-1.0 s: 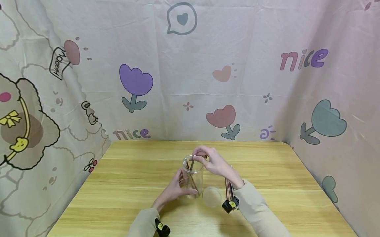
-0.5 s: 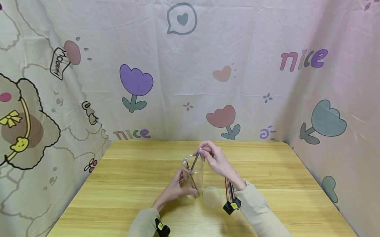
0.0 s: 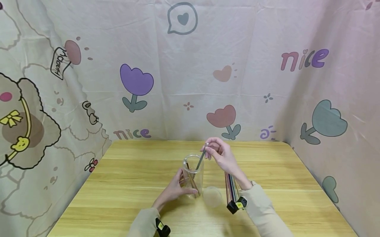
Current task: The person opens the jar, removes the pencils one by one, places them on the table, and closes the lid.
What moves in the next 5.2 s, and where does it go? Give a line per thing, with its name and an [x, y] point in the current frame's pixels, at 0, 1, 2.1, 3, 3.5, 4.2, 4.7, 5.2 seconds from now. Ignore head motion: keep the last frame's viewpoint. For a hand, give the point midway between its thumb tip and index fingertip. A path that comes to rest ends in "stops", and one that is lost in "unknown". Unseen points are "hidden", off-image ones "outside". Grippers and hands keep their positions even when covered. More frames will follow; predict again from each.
green pencil: [198, 164] [212, 152] [232, 145] [247, 155] [252, 169] [249, 178] [248, 181] [246, 182]
right hand: [200, 148] [222, 139] [252, 136] [262, 140] [256, 147] [247, 156] [243, 159] [240, 160]

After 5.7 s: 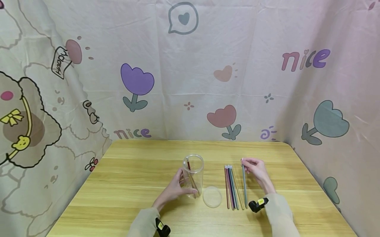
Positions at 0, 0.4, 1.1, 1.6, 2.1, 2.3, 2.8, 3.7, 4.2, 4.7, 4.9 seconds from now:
green pencil: [245, 184] [243, 185] [240, 186] [238, 187] [237, 188] [237, 187] [238, 187] [238, 188] [239, 188] [241, 185] [241, 185]
right hand: [236, 162] [235, 164] [231, 167] [229, 169] [229, 169] [229, 169] [230, 170] [230, 170] [230, 169] [229, 167] [229, 163]

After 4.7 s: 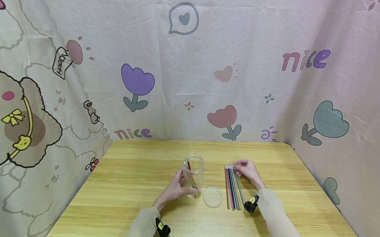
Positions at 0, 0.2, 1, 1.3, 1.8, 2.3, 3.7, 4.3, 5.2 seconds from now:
red pencil: [192, 178] [192, 178] [192, 178] [192, 178] [192, 178] [192, 178] [191, 175] [188, 168] [194, 159]
right hand: [229, 167] [229, 163] [208, 152] [198, 155] [186, 159] [182, 161] [183, 162] [185, 155] [197, 146]

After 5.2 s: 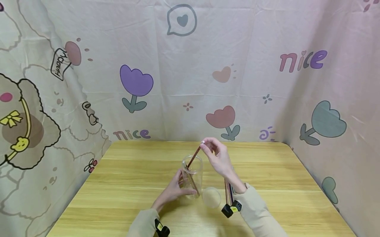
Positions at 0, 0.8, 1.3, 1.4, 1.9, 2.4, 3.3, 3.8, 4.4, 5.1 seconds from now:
red pencil: [192, 159] [203, 150] [215, 145] [218, 144] [229, 145] [240, 156] [248, 175] [248, 180] [245, 184] [243, 186]
right hand: [196, 147] [213, 138] [229, 132] [232, 131] [246, 134] [252, 140] [247, 154] [241, 159] [237, 164] [234, 167]

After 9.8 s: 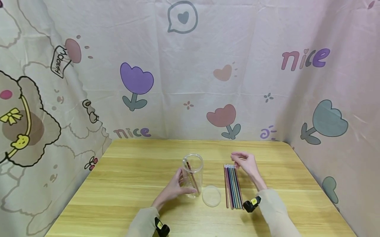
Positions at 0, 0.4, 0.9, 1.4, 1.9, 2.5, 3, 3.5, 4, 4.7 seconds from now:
red pencil: [192, 177] [192, 177] [192, 177] [192, 177] [192, 177] [192, 177] [192, 177] [190, 175] [191, 169] [194, 161]

